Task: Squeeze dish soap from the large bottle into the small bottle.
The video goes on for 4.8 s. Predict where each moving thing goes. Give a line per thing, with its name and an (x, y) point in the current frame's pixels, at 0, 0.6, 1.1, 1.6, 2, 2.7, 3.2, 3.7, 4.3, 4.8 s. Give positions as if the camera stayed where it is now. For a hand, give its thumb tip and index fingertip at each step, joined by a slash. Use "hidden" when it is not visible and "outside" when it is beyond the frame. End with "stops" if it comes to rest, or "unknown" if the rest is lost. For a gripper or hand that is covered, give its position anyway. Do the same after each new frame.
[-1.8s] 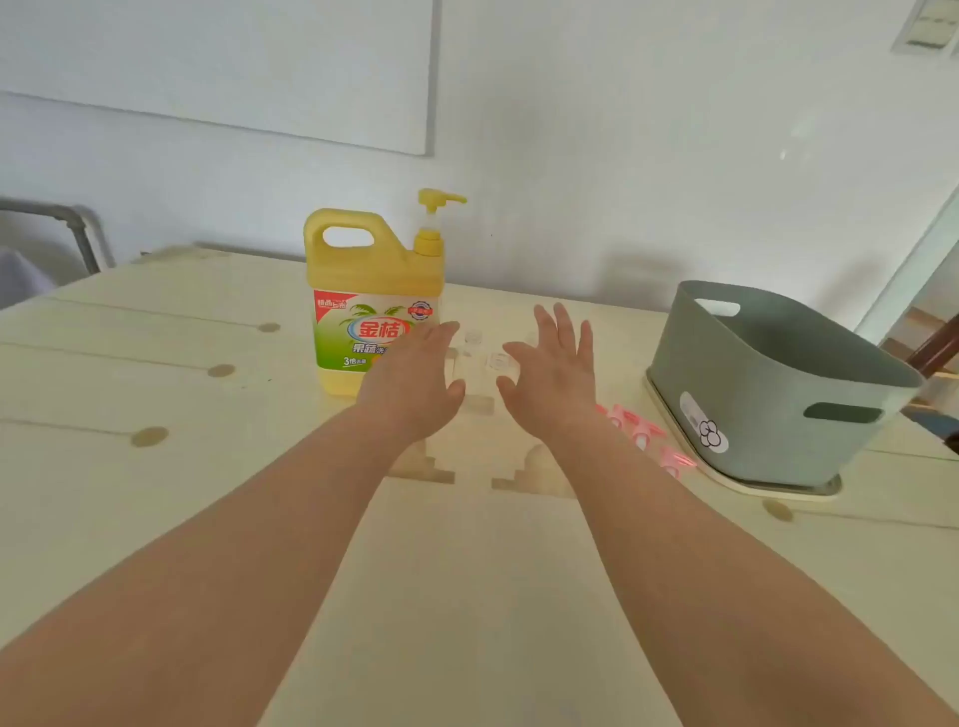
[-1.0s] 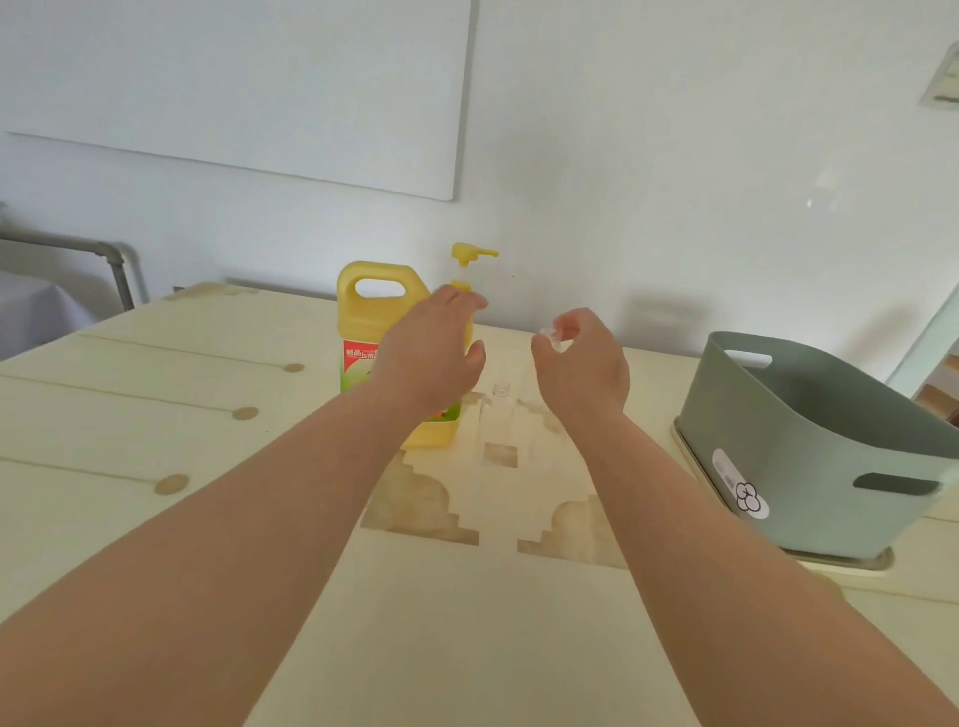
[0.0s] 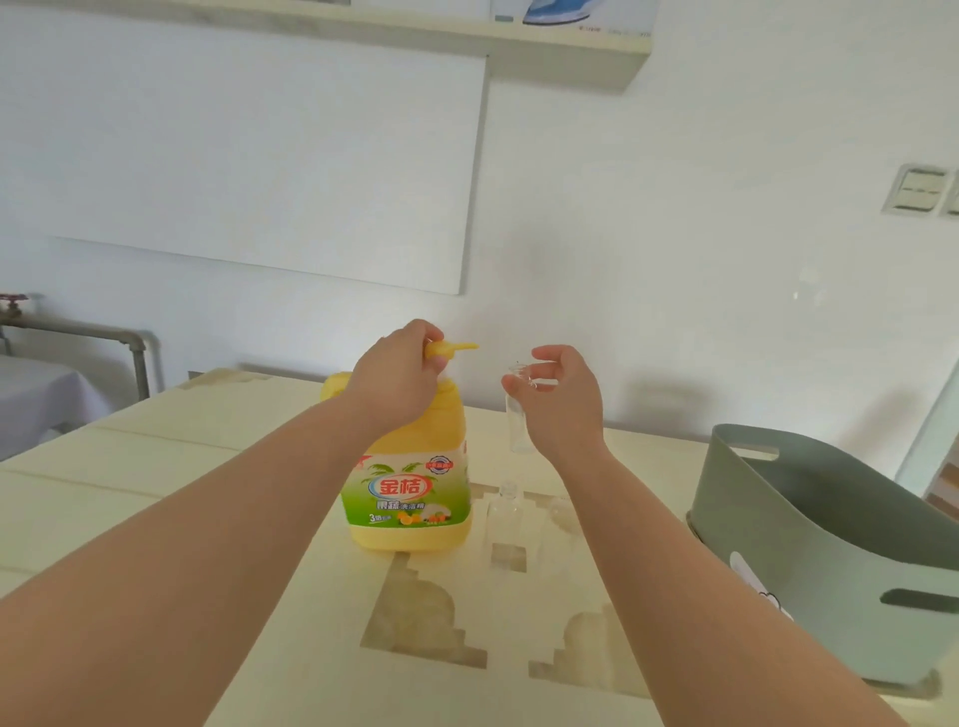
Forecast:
large yellow dish soap bottle: (405, 456) (382, 688) outside outside outside outside outside outside outside outside
small clear plastic bottle: (518, 412) (536, 514) (617, 570) (608, 608) (583, 592) (627, 542) (635, 540) (616, 528) (610, 520) (607, 510)
left hand: (441, 351)/(437, 336) (470, 420)/(476, 408) (573, 504)/(552, 486) (571, 481)/(551, 477) (567, 473)/(550, 465) (564, 463)/(552, 453) (565, 466)/(560, 455) (551, 464)/(545, 475) (546, 492)/(517, 510) (547, 470)/(529, 492)
right hand: (511, 370)/(532, 350) (500, 458)/(531, 429) (606, 514)/(608, 498) (628, 510)/(587, 550) (578, 530)/(574, 530) (625, 528)/(609, 499) (642, 509)/(619, 495) (625, 496)/(602, 497) (670, 485)/(622, 528) (667, 478)/(619, 518)

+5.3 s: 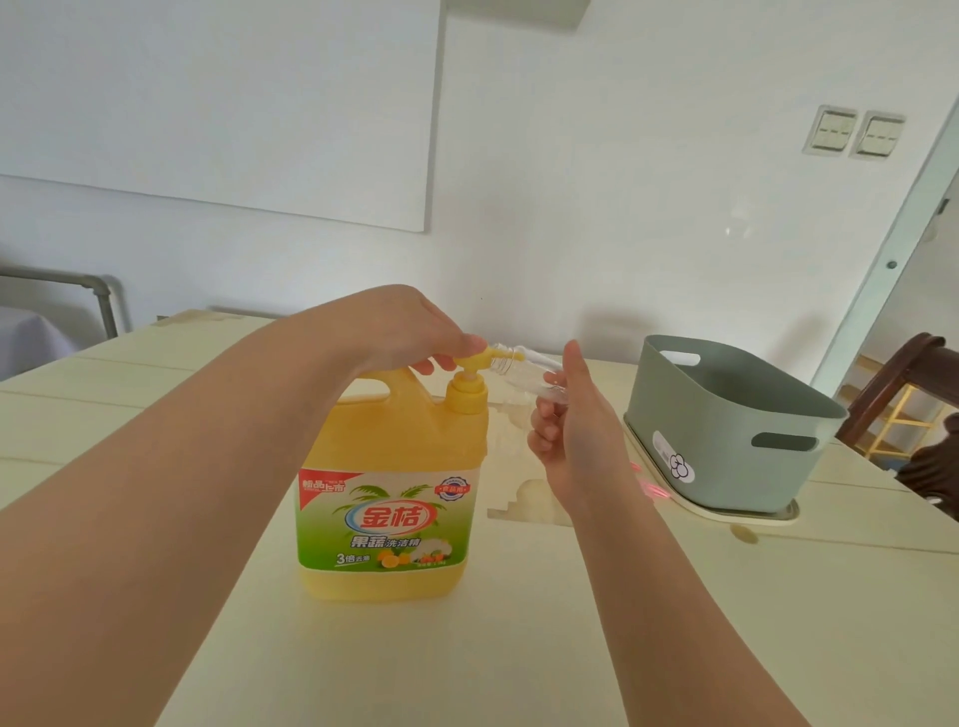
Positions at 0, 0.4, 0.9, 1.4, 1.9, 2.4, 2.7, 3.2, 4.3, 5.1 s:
left hand: (490, 335)/(474, 355) (490, 309)/(478, 332) (492, 327)/(478, 343) (495, 316)/(488, 329) (496, 304)/(489, 327) (490, 326)/(481, 336) (493, 304)/(494, 315) (490, 331)/(483, 347) (497, 303)/(478, 323) (493, 326)/(476, 341)
right hand: (564, 342)/(541, 377) (558, 349)/(535, 369) (543, 384)/(541, 376) (562, 371)/(555, 375) (554, 369)/(549, 360) (549, 378)/(546, 365) (553, 368)/(543, 362) (552, 380)/(549, 370) (573, 359)/(553, 358) (559, 376)/(550, 368)

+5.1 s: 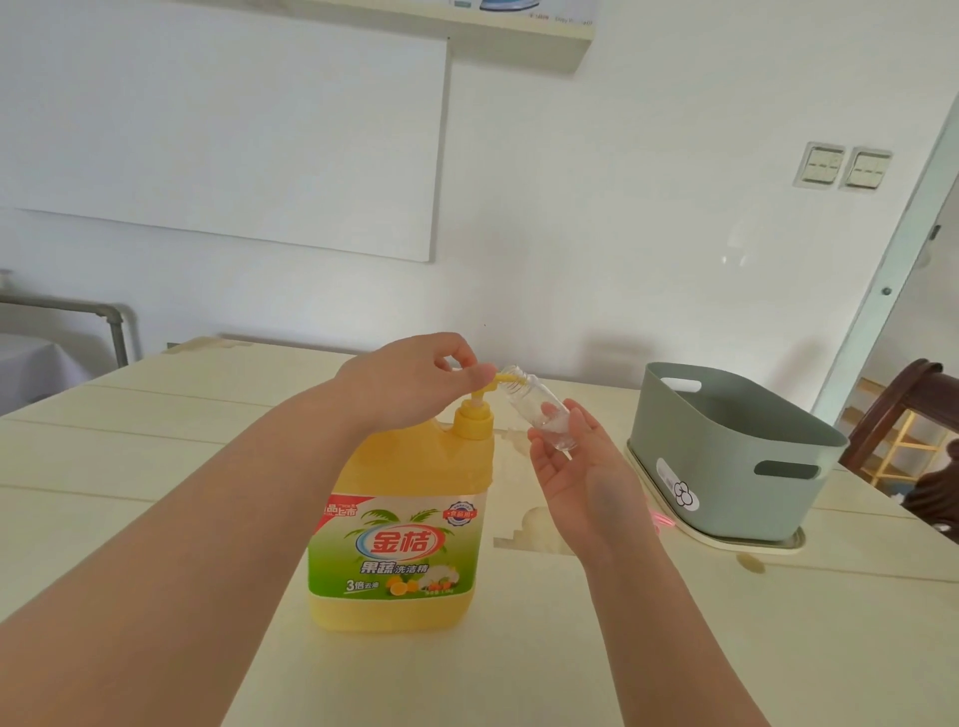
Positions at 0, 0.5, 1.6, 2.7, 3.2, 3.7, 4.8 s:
left hand: (501, 361)/(483, 374) (501, 360)/(477, 379) (493, 368)/(463, 393) (487, 349)/(465, 395) (494, 364)/(470, 403) (489, 352)/(467, 394) (493, 363)/(469, 402)
right hand: (564, 407)/(555, 399) (563, 417)/(561, 395) (559, 414)/(554, 408) (578, 397)/(549, 401) (564, 408)/(543, 412) (566, 399)/(540, 401) (563, 412)/(537, 413)

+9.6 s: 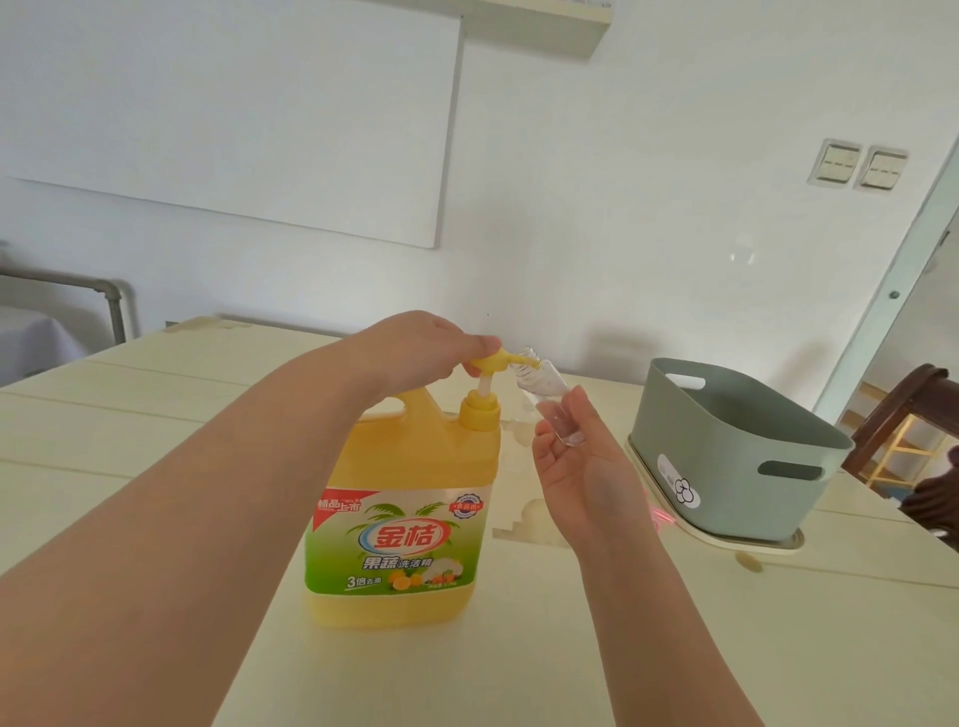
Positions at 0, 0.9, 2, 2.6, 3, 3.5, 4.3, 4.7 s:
large yellow dish soap bottle: (402, 495) (402, 495) (401, 492) (403, 494) (402, 494) (400, 495) (400, 496) (376, 444)
small clear plastic bottle: (550, 397) (548, 396) (551, 415) (555, 418) (545, 418) (564, 418) (544, 439) (531, 451)
left hand: (503, 335)/(484, 375) (500, 340)/(478, 389) (498, 333)/(479, 385) (501, 334)/(479, 387) (500, 334)/(478, 387) (505, 332)/(472, 381) (423, 416)/(420, 385) (395, 372)/(396, 345)
right hand: (566, 390)/(553, 400) (563, 385)/(552, 397) (575, 413)/(532, 398) (579, 425)/(535, 403) (571, 424)/(528, 404) (593, 424)/(554, 404) (536, 446)/(523, 426) (520, 467)/(511, 438)

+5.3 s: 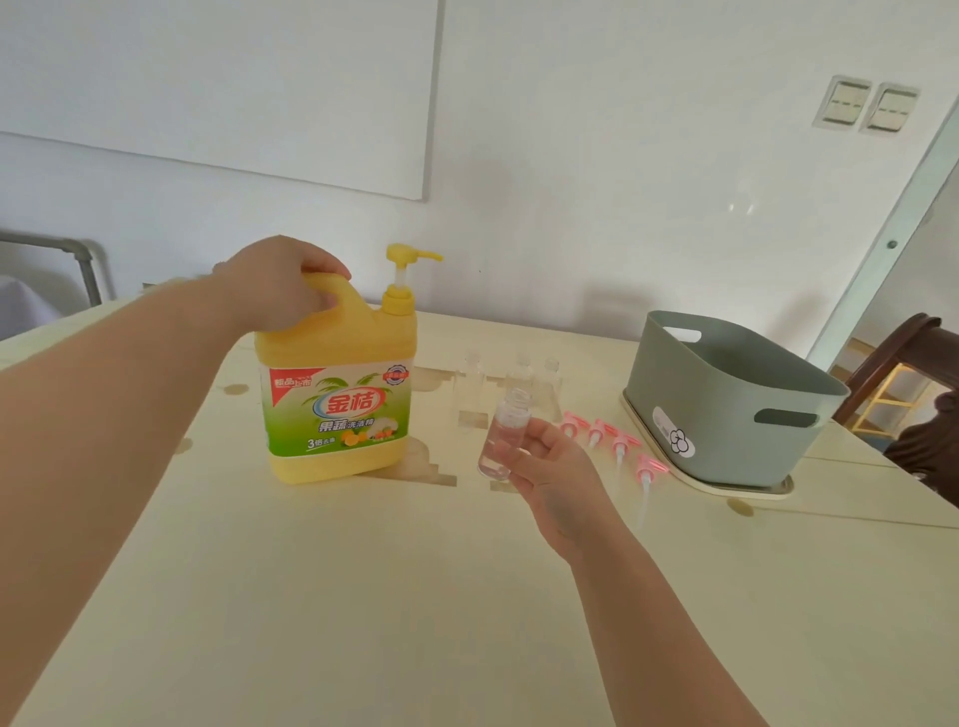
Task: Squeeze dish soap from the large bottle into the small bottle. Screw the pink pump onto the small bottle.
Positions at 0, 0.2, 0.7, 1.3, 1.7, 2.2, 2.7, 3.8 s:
small clear plastic bottle: (505, 436) (493, 438) (478, 435) (474, 459) (507, 488) (531, 489) (528, 466) (518, 494)
pink pump cap with tube: (571, 427) (571, 427) (571, 427) (571, 427) (571, 427) (571, 427) (571, 430) (565, 485)
left hand: (337, 293)/(350, 273) (328, 282)/(350, 268) (332, 290)/(356, 263) (487, 444)/(476, 406) (519, 496)/(514, 468) (546, 491)/(535, 469) (540, 474)/(527, 447) (534, 506)/(512, 477)
right hand: (487, 450)/(496, 421) (471, 454)/(483, 423) (461, 452)/(470, 422) (455, 480)/(468, 453) (494, 517)/(502, 484) (588, 491)/(583, 469) (575, 423)/(566, 409) (556, 469)/(561, 473)

